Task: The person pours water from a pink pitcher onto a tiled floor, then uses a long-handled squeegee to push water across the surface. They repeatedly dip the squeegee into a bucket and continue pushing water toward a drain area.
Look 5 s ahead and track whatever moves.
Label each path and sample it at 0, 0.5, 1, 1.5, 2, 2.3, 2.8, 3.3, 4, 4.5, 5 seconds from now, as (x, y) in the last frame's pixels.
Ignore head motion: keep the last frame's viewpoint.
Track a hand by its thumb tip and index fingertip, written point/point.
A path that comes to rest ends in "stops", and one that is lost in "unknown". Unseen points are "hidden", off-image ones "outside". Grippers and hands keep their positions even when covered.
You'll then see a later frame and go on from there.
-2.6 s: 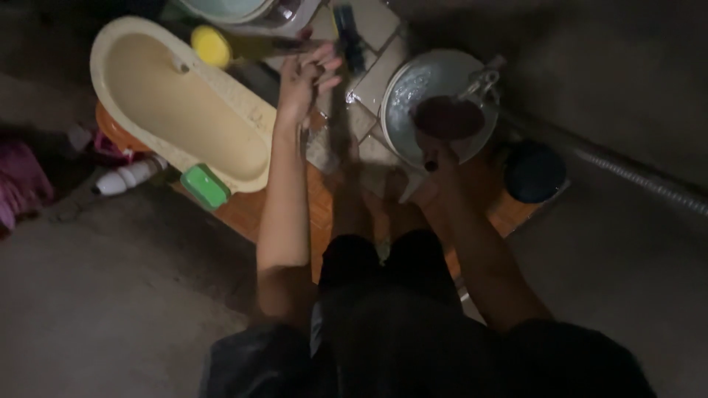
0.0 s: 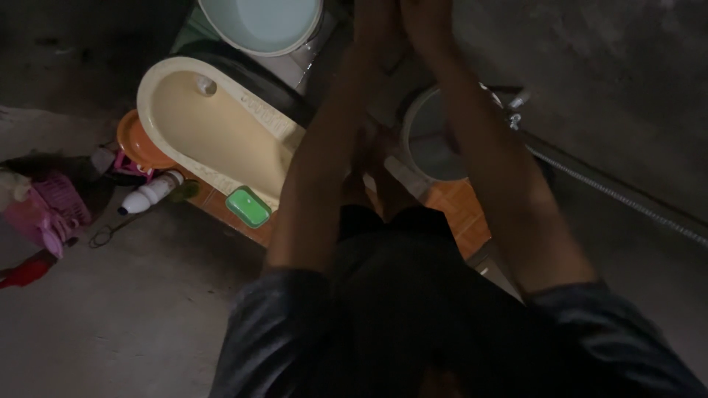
long-handled squeegee with yellow grip: hidden hidden hidden hidden hidden outside (388, 3) (390, 13) (361, 140) (364, 141) (356, 150)
pink plastic pitcher with handle: hidden hidden hidden hidden hidden hidden hidden (483, 137) (483, 137) (483, 137) (471, 122)
left hand: (403, 7)/(405, 2) (406, 13)/(408, 8) (412, 7)/(414, 2) (409, 18)/(406, 5) outside/(401, 3) (389, 2)/(389, 0) outside (396, 23)/(394, 32) (356, 129)/(359, 121) (361, 159)/(361, 137) (361, 164)/(348, 151)

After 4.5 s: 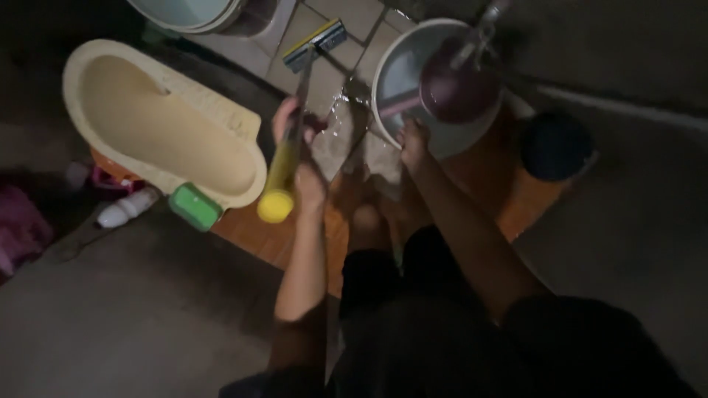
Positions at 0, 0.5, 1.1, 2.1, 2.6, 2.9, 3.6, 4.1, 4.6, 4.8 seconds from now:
long-handled squeegee with yellow grip: (299, 111) (283, 120) (288, 129) (279, 116) (255, 190) (233, 224) (173, 207) (146, 209) (195, 309) (197, 352)
pink plastic pitcher with handle: (456, 84) (455, 79) (411, 86) (342, 40) (288, 72) (276, 91) (254, 73) (268, 72) stops
left hand: (295, 132)/(297, 107) (289, 136)/(277, 123) (302, 136)/(291, 124) (296, 109)/(291, 103) (276, 179)/(273, 169) (245, 224)/(241, 210) (182, 207)/(189, 189) (169, 218)/(160, 200) (156, 389)/(135, 357) outside
right hand: (405, 106)/(405, 103) (411, 99)/(431, 102) (418, 121)/(427, 116) (374, 104)/(375, 97) (328, 131)/(329, 127) (313, 139)/(313, 132) (272, 125)/(289, 95) (260, 162)/(248, 150) (243, 278)/(246, 276) (234, 312)/(238, 312)

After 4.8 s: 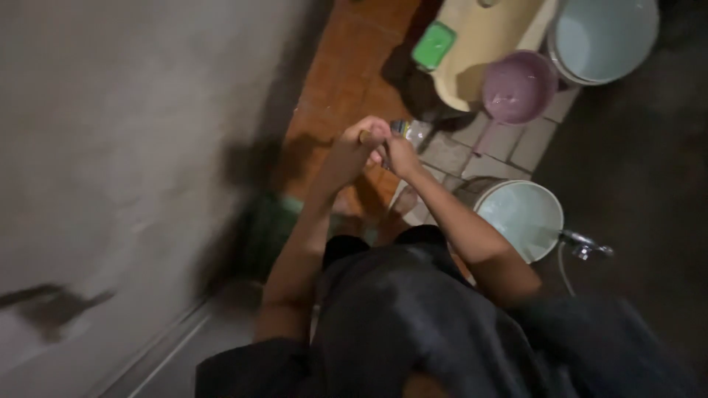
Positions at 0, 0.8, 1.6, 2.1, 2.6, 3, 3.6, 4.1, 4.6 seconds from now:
long-handled squeegee with yellow grip: (387, 137) (314, 122) (371, 123) (368, 140) (345, 168) (361, 173) (349, 151) (351, 124) (367, 118)
left hand: (379, 132)/(387, 132) (311, 176)/(312, 165) (376, 187)/(368, 176) (379, 208)/(376, 198) (359, 233)/(357, 222) (365, 239)/(360, 226) (365, 216)/(360, 209) (369, 193)/(365, 186) (381, 175)/(376, 172)
right hand: (381, 143)/(376, 145) (314, 165)/(307, 155) (375, 178)/(367, 160) (372, 191)/(370, 185) (358, 216)/(347, 204) (366, 229)/(357, 209) (363, 202)/(357, 195) (365, 176)/(363, 172) (374, 165)/(371, 152)

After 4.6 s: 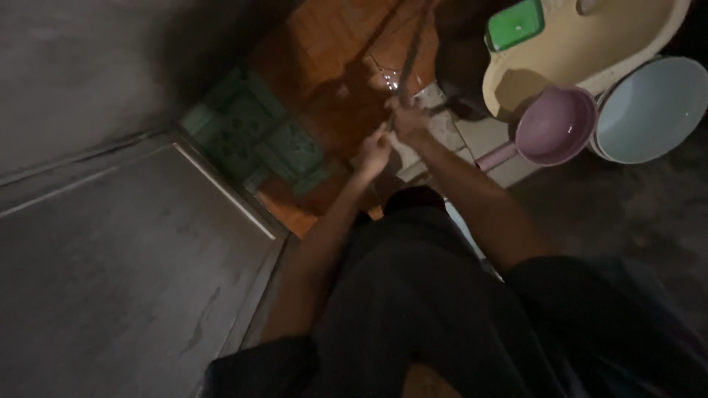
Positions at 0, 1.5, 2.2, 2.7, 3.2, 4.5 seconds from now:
long-handled squeegee with yellow grip: (410, 61) (293, 156) (310, 144) (316, 144) (243, 236) (246, 227)
left hand: (387, 134)/(382, 125) (292, 225)/(294, 218) (303, 217)/(302, 204) (302, 197)/(306, 195) (254, 304)/(259, 297) (254, 295)/(255, 285)
right hand: (385, 117)/(390, 101) (284, 197)/(294, 185) (311, 181)/(309, 175) (321, 161)/(312, 156) (273, 238)/(271, 234) (274, 225)/(275, 219)

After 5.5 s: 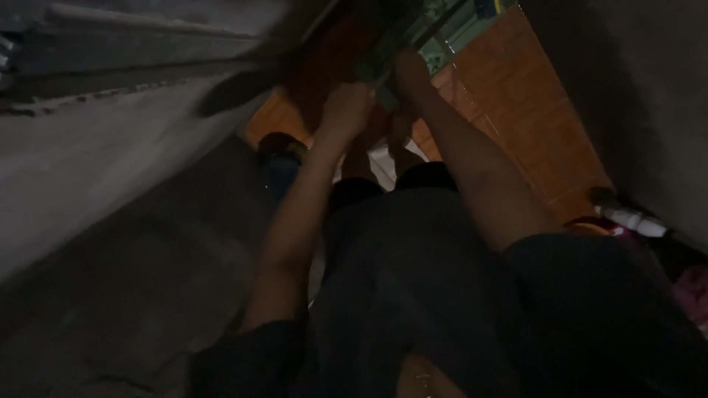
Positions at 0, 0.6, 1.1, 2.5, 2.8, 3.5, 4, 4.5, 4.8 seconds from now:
long-handled squeegee with yellow grip: (426, 44) (416, 63) (418, 42) (385, 66) (389, 60) (406, 56) (397, 82) (421, 91) (444, 86)
left hand: (370, 102)/(366, 113) (365, 122)/(369, 121) (416, 95)/(411, 78) (382, 121)/(382, 106) (386, 115)/(380, 103) (406, 107)/(402, 96) (399, 141)/(395, 132) (412, 155)/(415, 142) (431, 146)/(436, 131)
right hand: (398, 74)/(399, 67) (395, 83)/(397, 73) (409, 45)/(404, 30) (383, 83)/(383, 67) (386, 67)/(386, 56) (402, 58)/(404, 44) (391, 87)/(394, 73) (409, 108)/(410, 96) (426, 92)/(428, 81)

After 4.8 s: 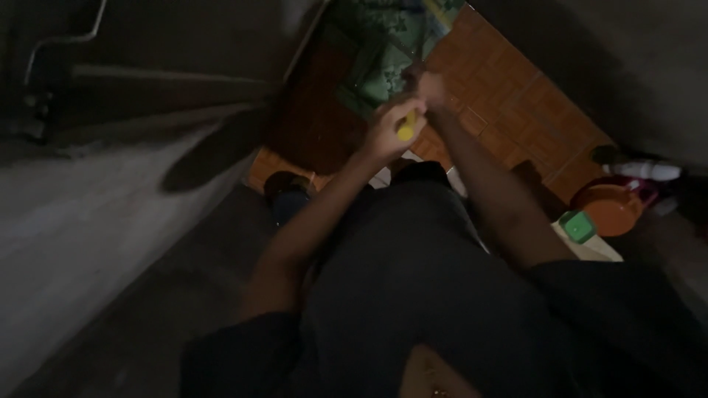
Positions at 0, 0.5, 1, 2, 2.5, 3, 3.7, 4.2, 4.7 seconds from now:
long-handled squeegee with yellow grip: (420, 69) (409, 89) (524, 87) (586, 126) (637, 137) (638, 96) (687, 114) outside outside
left hand: (423, 120)/(423, 104) (411, 140)/(413, 128) (514, 133)/(518, 125) (584, 151)/(592, 145) (650, 155)/(652, 151) (623, 107)/(629, 106) (670, 115)/(681, 114) outside outside
right hand: (407, 83)/(406, 73) (391, 106)/(391, 97) (482, 101)/(488, 89) (539, 126)/(529, 127) (581, 136)/(587, 132) (569, 101)/(578, 94) (639, 109)/(629, 101) (657, 154)/(665, 149) (639, 137)/(639, 135)

